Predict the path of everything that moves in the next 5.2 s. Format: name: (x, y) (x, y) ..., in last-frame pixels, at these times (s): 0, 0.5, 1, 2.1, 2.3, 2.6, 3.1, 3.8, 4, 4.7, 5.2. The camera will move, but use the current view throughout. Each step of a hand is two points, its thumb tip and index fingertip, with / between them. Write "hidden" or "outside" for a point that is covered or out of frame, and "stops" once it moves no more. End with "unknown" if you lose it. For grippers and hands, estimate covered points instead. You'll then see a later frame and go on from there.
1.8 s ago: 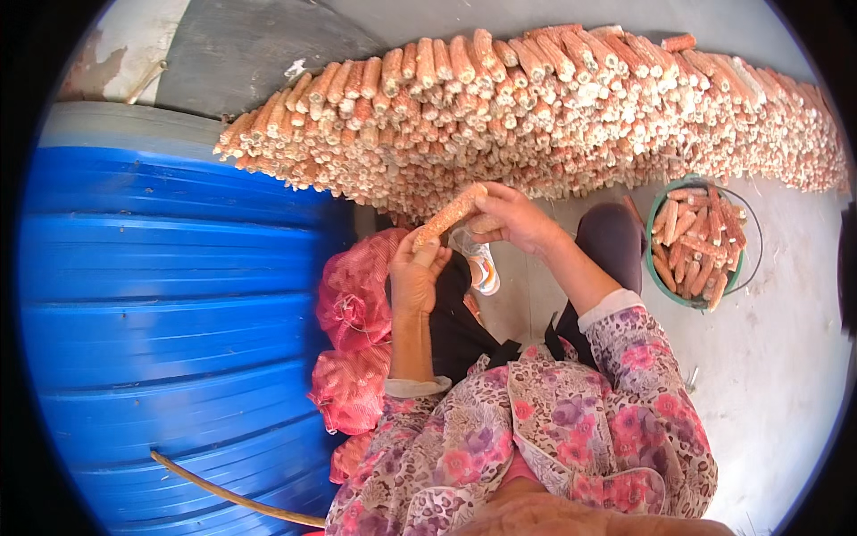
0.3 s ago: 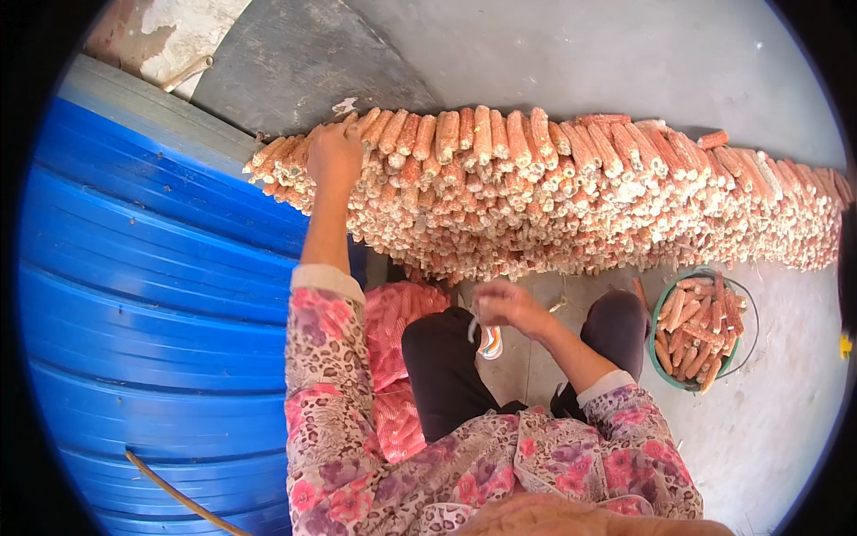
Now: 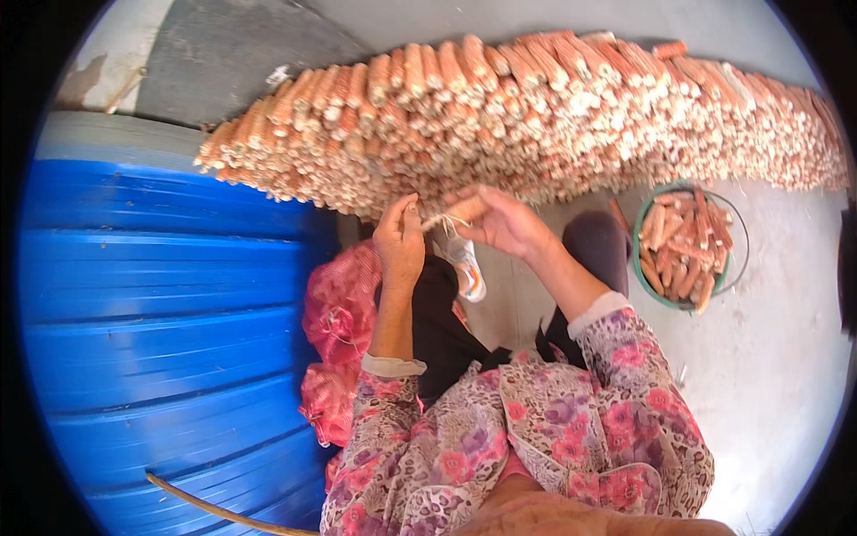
pale orange corn cob: (457, 213) (462, 218) (371, 88) hidden hidden hidden hidden hidden hidden hidden hidden
dark red corn cob: hidden hidden hidden hidden hidden hidden hidden hidden hidden (697, 314) (545, 244)
left hand: (406, 209)/(410, 201) (455, 220)/(449, 209) (373, 107)/(358, 87) (385, 132)/(372, 103) (454, 252)/(465, 247) (489, 279)/(495, 277) (514, 286)/(518, 286) (523, 294)/(525, 293) (528, 296)/(530, 294) (527, 294)/(531, 292) (510, 264)/(534, 261)
right hand: (485, 188)/(461, 194) (478, 198)/(462, 208) (476, 202)/(464, 210) (539, 206)/(537, 187) (668, 240)/(673, 239) (676, 320)/(687, 315) (687, 276)/(706, 278) (683, 275)/(701, 272) (687, 275)/(703, 276) (690, 299)/(693, 311) (557, 262)/(548, 254)

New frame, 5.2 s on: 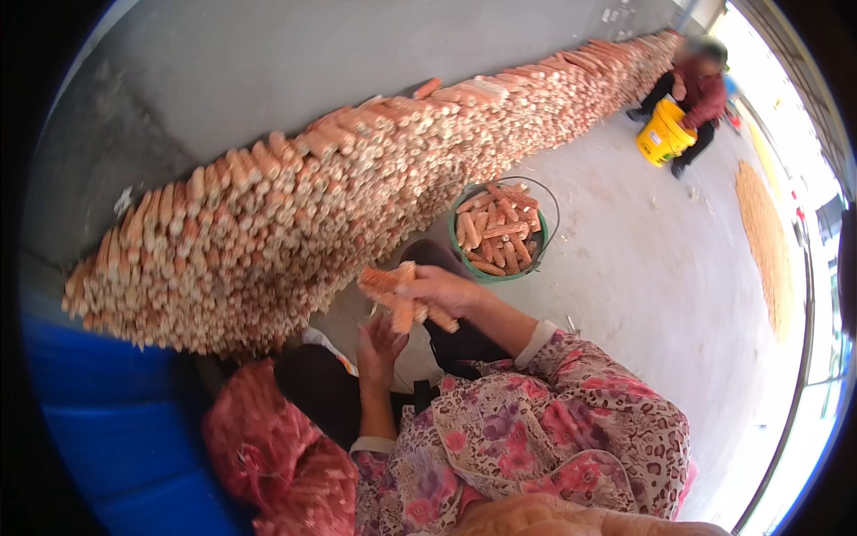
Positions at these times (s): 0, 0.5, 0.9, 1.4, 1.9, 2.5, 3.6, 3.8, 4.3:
orange corn cob: (404, 297) (344, 348) (303, 379) (118, 269) (129, 225) hidden hidden hidden hidden
dark red corn cob: (382, 281) (361, 322) (322, 292) (315, 316) (313, 303) (303, 270) (337, 274) (331, 267) (332, 302)
orange corn cob: hidden (376, 336) (332, 304) (328, 327) (330, 313) (320, 283) (352, 316) (336, 325) (306, 349)
orange corn cob: (441, 318) (399, 363) (366, 320) (363, 334) (363, 324) (346, 311) (334, 330) (325, 337) (299, 362)
left hand: (363, 325)/(381, 313) (336, 346)/(341, 334) (295, 385)/(290, 364) (128, 294)/(114, 285) (126, 229)/(125, 222) (214, 279)/(207, 265) (350, 323)/(347, 315) (341, 331)/(339, 325) (309, 352)/(306, 343)
right hand: (399, 287)/(389, 290) (367, 319)/(356, 332) (319, 291)/(321, 303) (316, 316)/(322, 325) (318, 303)/(322, 314) (316, 263)/(306, 280) (332, 265)/(319, 278) (327, 274)/(320, 284) (334, 305)/(333, 308)

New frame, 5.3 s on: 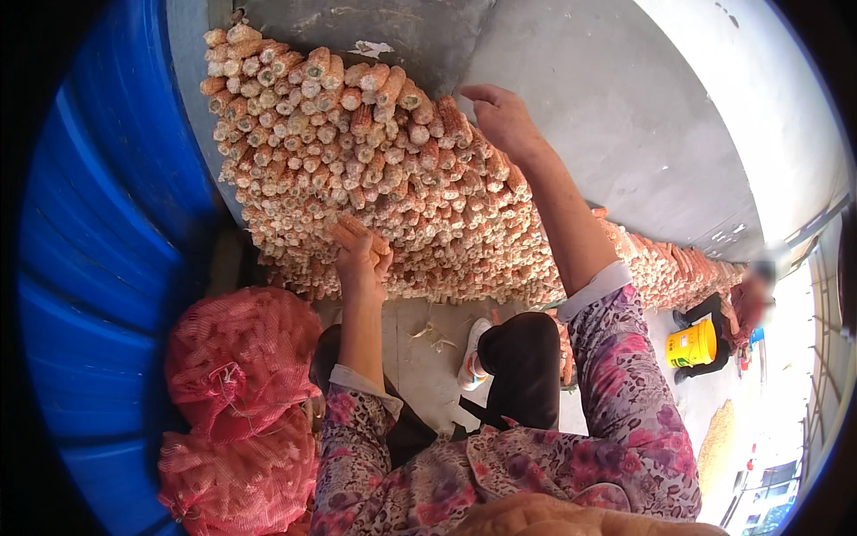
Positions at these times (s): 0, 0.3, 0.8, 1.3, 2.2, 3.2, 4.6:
orange corn cob: (366, 236) (375, 236) (400, 239) (408, 189) hidden hidden hidden
orange corn cob: (351, 243) (359, 244) (381, 249) (385, 245) hidden hidden hidden
left hand: (368, 232)/(365, 230) (378, 232)/(376, 230) (394, 245)/(402, 232) (389, 239)/(409, 225) (358, 235)/(390, 224) (311, 244)/(346, 229) (324, 252)/(346, 245)
right hand: (471, 106)/(462, 92) (466, 126)/(456, 112) (424, 266)/(422, 248) (452, 220)/(436, 204) (439, 84)/(454, 82) (412, 424)/(402, 416) (450, 85)/(456, 70)

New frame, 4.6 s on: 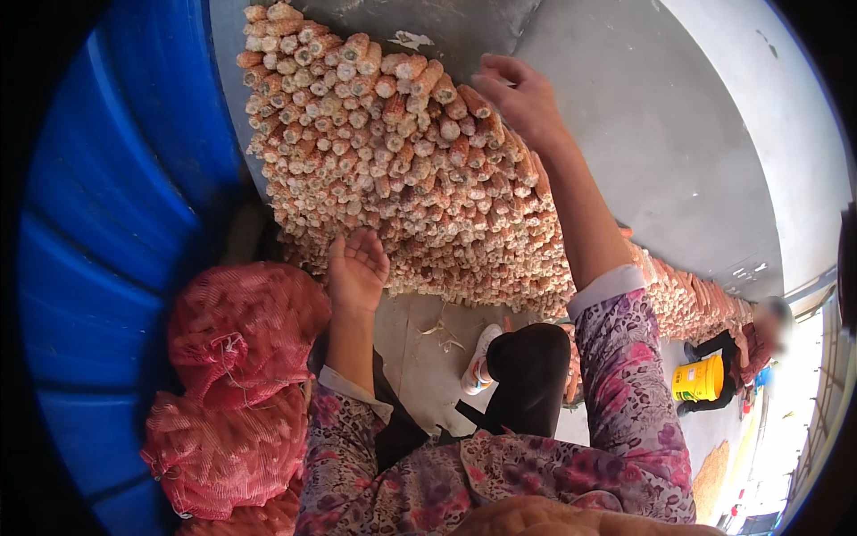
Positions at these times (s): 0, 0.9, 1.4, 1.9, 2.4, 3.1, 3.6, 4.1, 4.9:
reddish corn cob: (506, 330) (506, 330) (506, 330) (506, 330) (506, 330) (504, 329) (498, 315) (333, 291) outside
left hand: (338, 237)/(361, 234) (339, 228)/(365, 225) (394, 267)/(394, 268) (403, 306)/(396, 294) (432, 333)/(424, 318) (451, 343)/(444, 325) (467, 333)/(464, 295) (359, 317)/(346, 301) outside
right hand: (480, 83)/(489, 69) (566, 279)/(570, 260) (536, 419)/(534, 420) (479, 381)/(481, 383) (487, 347)/(491, 346) (500, 337)/(506, 334) (514, 318)/(513, 309) (445, 283)/(444, 278) (412, 307)/(414, 295)

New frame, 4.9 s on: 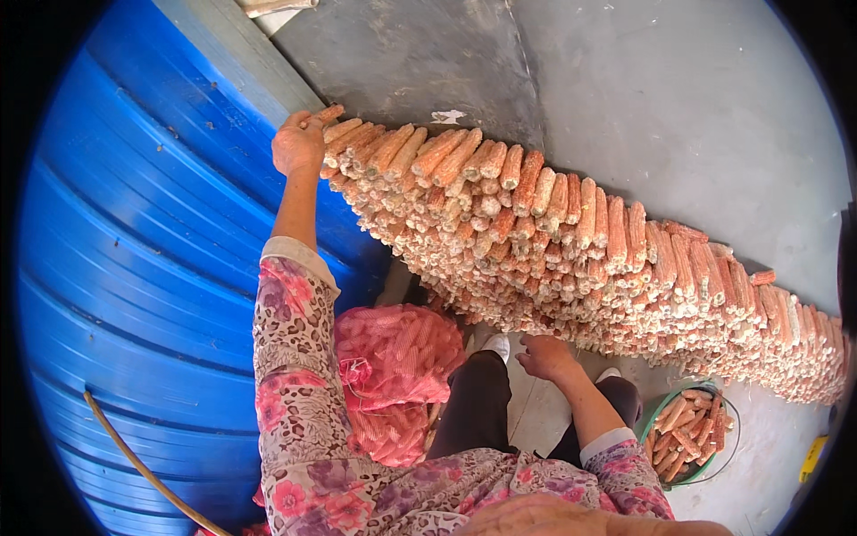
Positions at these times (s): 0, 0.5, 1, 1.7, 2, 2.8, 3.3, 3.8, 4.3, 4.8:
pale orange corn cob: hidden hidden hidden hidden hidden hidden hidden (715, 408) (503, 377) (431, 334)
reddish corn cob: hidden hidden hidden hidden hidden hidden hidden (716, 436) (544, 394) (486, 360)
reddish corn cob: hidden hidden hidden hidden hidden hidden hidden hidden (556, 449) (520, 402)
left hand: (314, 121)/(307, 115) (317, 130)/(319, 123) (366, 215)/(352, 195) (468, 379)/(451, 354) (468, 375)/(452, 350) (479, 372)/(464, 349) (474, 370)/(461, 347) (474, 375)/(460, 352) (473, 380)/(485, 355) (438, 363)/(430, 336)
right hand: (520, 358)/(527, 346) (522, 365)/(530, 354) (520, 347)/(528, 339) (677, 441)/(692, 439) (708, 425)/(729, 417) (701, 419)/(723, 415) (696, 433)/(715, 427) (702, 443)/(707, 429) (546, 423)/(535, 367) (489, 380)/(483, 355)

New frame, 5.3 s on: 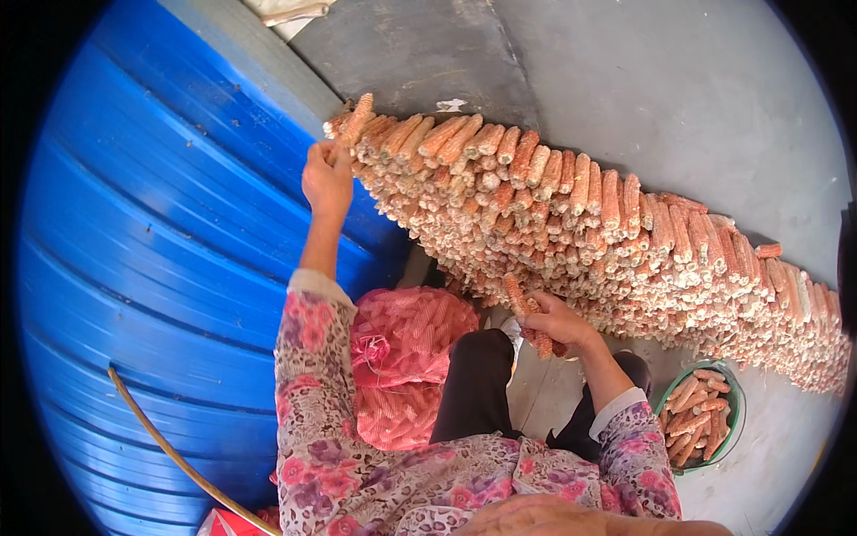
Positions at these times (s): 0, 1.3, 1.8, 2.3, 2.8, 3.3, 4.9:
reddish corn cob: (518, 303) (512, 290) (386, 209) (369, 122) hidden hidden hidden
dark red corn cob: hidden hidden (542, 339) (540, 339) (501, 305) (515, 305) (381, 100)
reddish corn cob: (542, 342) (531, 333) (531, 335) (527, 333) (522, 318) (528, 312) (522, 323)
left hand: (346, 149)/(336, 150) (511, 318)/(502, 293) (375, 239)/(363, 228) (378, 133)/(369, 128) (471, 295)/(475, 292) (517, 314)/(517, 303) (368, 119)/(362, 112)
right hand: (522, 321)/(520, 308) (510, 305)/(506, 291) (507, 309)/(502, 300) (505, 310)/(500, 302) (514, 286)/(500, 283) (524, 280)/(504, 268) (514, 293)/(500, 289)

